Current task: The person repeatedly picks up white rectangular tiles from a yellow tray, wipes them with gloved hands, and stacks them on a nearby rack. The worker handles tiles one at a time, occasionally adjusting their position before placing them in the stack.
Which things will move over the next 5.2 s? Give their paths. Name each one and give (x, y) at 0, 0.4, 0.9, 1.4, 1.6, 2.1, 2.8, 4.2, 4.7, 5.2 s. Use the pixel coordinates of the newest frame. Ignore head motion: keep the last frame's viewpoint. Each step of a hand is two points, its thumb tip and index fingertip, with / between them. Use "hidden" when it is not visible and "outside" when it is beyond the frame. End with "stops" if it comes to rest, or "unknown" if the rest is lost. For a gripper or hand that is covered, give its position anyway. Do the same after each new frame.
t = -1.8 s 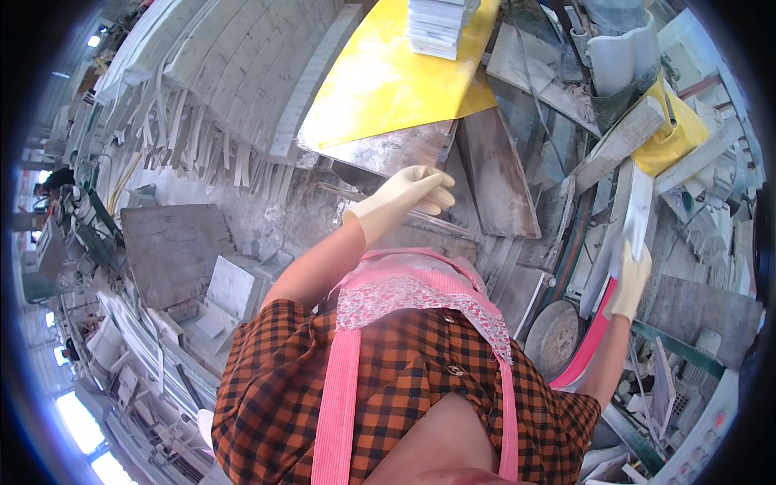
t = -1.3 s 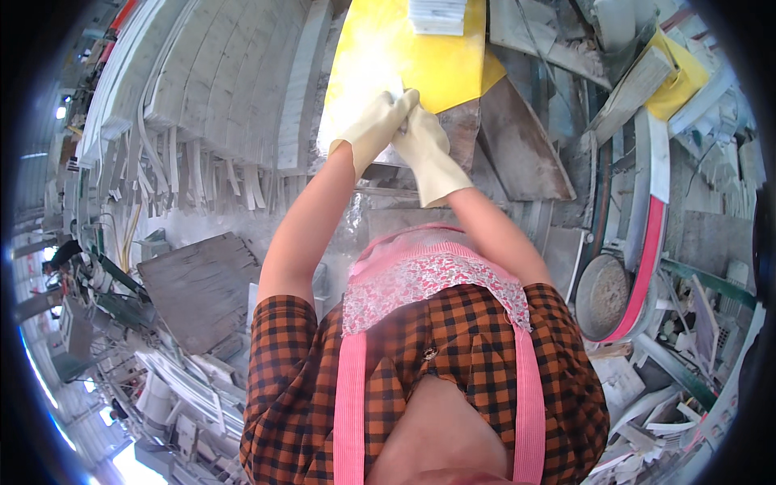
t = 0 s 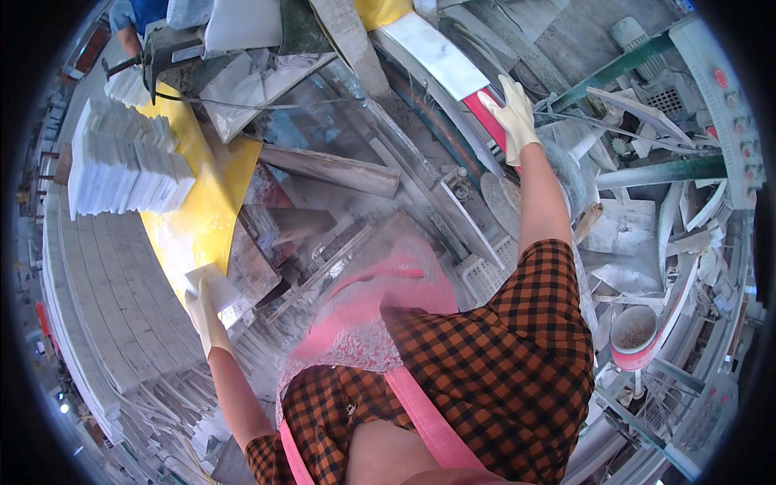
stack of white marble tiles: (212, 289) (208, 287) (209, 288) (197, 278) (197, 263) (200, 255) (207, 275) (204, 271) (204, 266) (205, 258)
white marble tiles: (462, 80) (466, 88) (469, 74) (269, 169) (208, 244) hidden hidden hidden hidden hidden
white marble tiles: hidden hidden hidden hidden hidden hidden (408, 38) (487, 118) (475, 91) (449, 64)
left hand: (198, 278)/(200, 276) (201, 282)/(198, 279) (209, 274)/(206, 279) (195, 265)/(204, 270) (195, 251)/(205, 255) (212, 245)/(205, 256) (202, 272)/(192, 276) (196, 269)/(192, 264) (208, 259)/(197, 266) (211, 251)/(209, 256)
right hand: (476, 95)/(496, 73) (475, 96)/(477, 69) (473, 90)/(459, 64) (287, 152)/(281, 149) (206, 235)/(212, 224) (251, 199)/(247, 189) (401, 49)/(422, 35) (497, 133)/(489, 108) (488, 115)/(470, 78) (447, 81)/(449, 64)

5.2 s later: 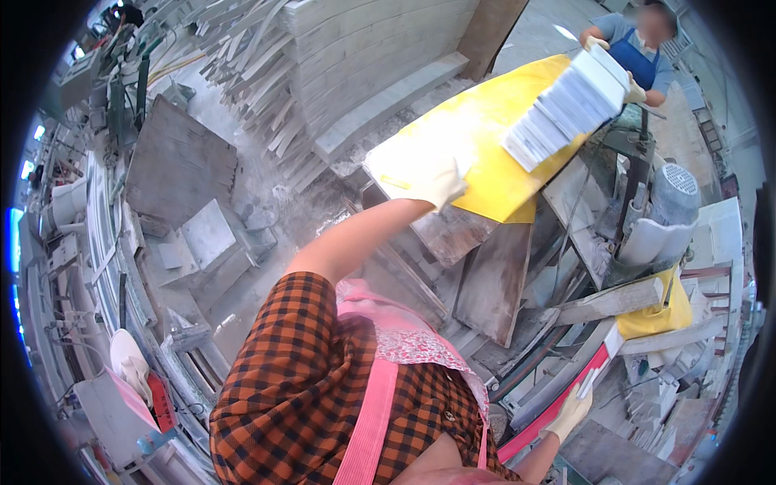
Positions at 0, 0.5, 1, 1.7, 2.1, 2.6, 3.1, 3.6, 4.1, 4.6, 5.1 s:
stack of white marble tiles: (451, 170) (471, 165) (490, 181) (496, 191) (465, 171) (451, 166) (451, 163) (461, 156) stops
white marble tiles: (588, 381) (498, 189) hidden hidden hidden hidden hidden hidden hidden hidden hidden
left hand: (461, 181)/(450, 173) (482, 171)/(470, 167) (494, 204)/(479, 171) (489, 201)/(478, 176) (477, 184)/(456, 161) (465, 175)/(445, 143) (461, 171)/(442, 142) (470, 167)/(454, 154) (461, 173)/(451, 153) stops
right hand: (576, 381)/(587, 380) (497, 184)/(508, 186) (484, 212)/(489, 205) (459, 226)/(481, 214) (502, 265)/(526, 248) (576, 389)/(586, 389) (593, 355)/(604, 361) (587, 320)/(592, 319) (572, 296)/(579, 294) (570, 298)/(579, 296) (571, 311)/(582, 310)

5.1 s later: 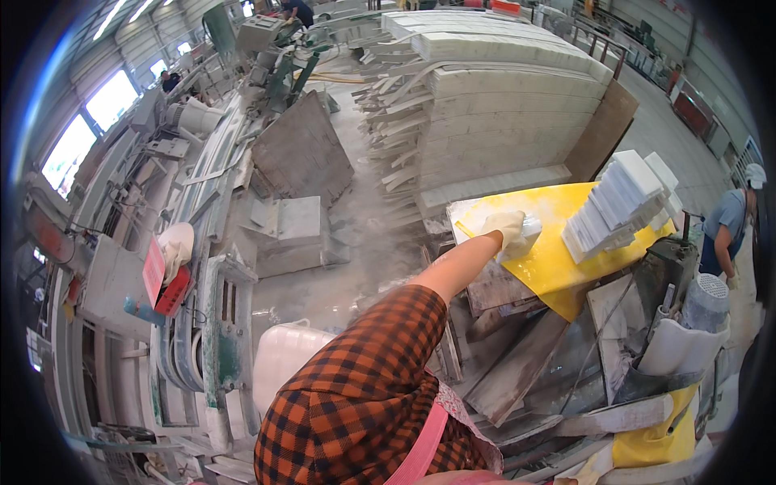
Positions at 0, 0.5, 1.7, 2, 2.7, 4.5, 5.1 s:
stack of white marble tiles: (521, 234) (507, 231) (509, 225) (507, 234) (520, 246) (512, 243) (518, 240)
white marble tiles: hidden outside outside (557, 484) (539, 265) hidden hidden
left hand: (521, 243)/(517, 227) (518, 233)/(515, 227) (516, 225)/(512, 202) (512, 231)/(510, 209) (530, 247)/(528, 236) (519, 273)/(480, 233) (518, 262)/(504, 237)
right hand: (573, 415)/(585, 421) outside outside (544, 484)/outside (530, 247)/(538, 255) (533, 241)/(541, 226) (537, 233)/(535, 231)

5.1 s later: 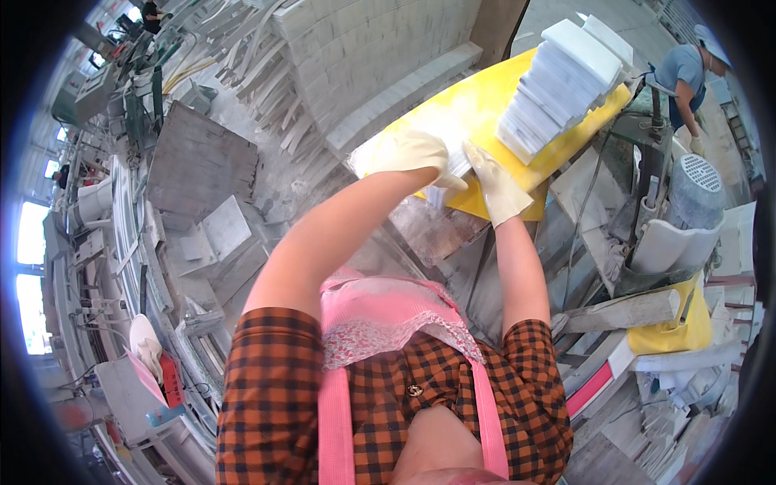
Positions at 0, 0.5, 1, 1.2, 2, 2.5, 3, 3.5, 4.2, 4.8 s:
stack of white marble tiles: (446, 164) (450, 151) (400, 141) (340, 96) (201, 37) outside outside outside outside outside
left hand: (456, 193)/(428, 168) (458, 181)/(443, 168) (402, 143)/(404, 144) (338, 97)/(353, 108) (193, 41)/(192, 32) outside outside outside outside outside
right hand: (466, 147)/(463, 140) (467, 145)/(464, 139) (482, 168)/(493, 161) (475, 163)/(493, 158) (477, 144)/(490, 150) (520, 74)/(540, 71) (531, 113)/(558, 119) (526, 111)/(553, 121) (522, 111)/(551, 121) (526, 103)/(551, 115)

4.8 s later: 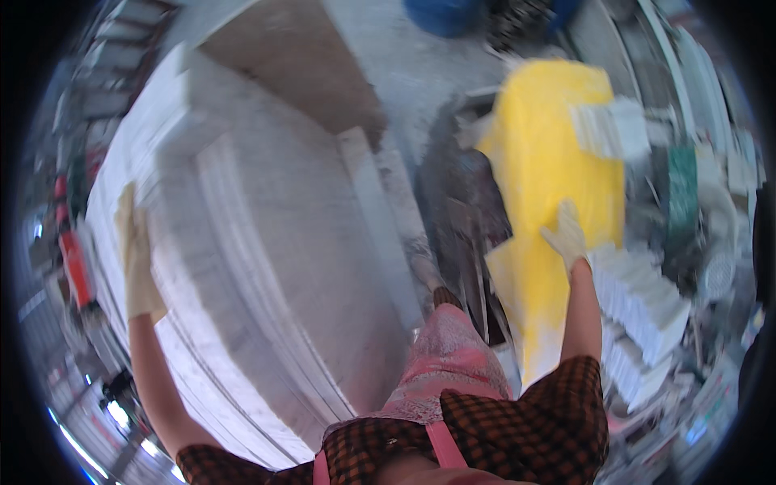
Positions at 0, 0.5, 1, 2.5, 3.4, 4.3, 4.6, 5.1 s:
stack of white marble tiles: (176, 131) (176, 131) (174, 127) (158, 114) hidden (153, 135) stops
left hand: (142, 203)/(130, 176) (166, 214)/(151, 192) unknown
right hand: (544, 229)/(564, 202) (290, 59)/(284, 61) (239, 67)/(247, 65) (148, 121)/(147, 93) (155, 112)/(152, 100) (127, 149)/(117, 120) (172, 169)/(153, 141) (169, 162)/(150, 139)

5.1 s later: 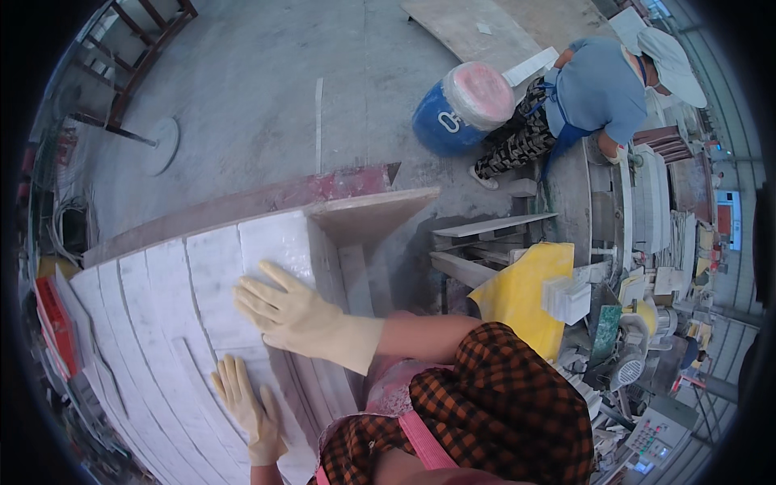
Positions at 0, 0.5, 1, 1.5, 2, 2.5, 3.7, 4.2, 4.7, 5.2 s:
right hand: (268, 330)/(242, 302) (267, 336)/(242, 301) (265, 335)/(238, 300) (261, 331)/(237, 299) (260, 328)/(238, 298) (255, 311)/(227, 286) (487, 421)/(493, 410) (488, 429)/(493, 418) (485, 425)/(499, 414) (500, 432)/(508, 417)

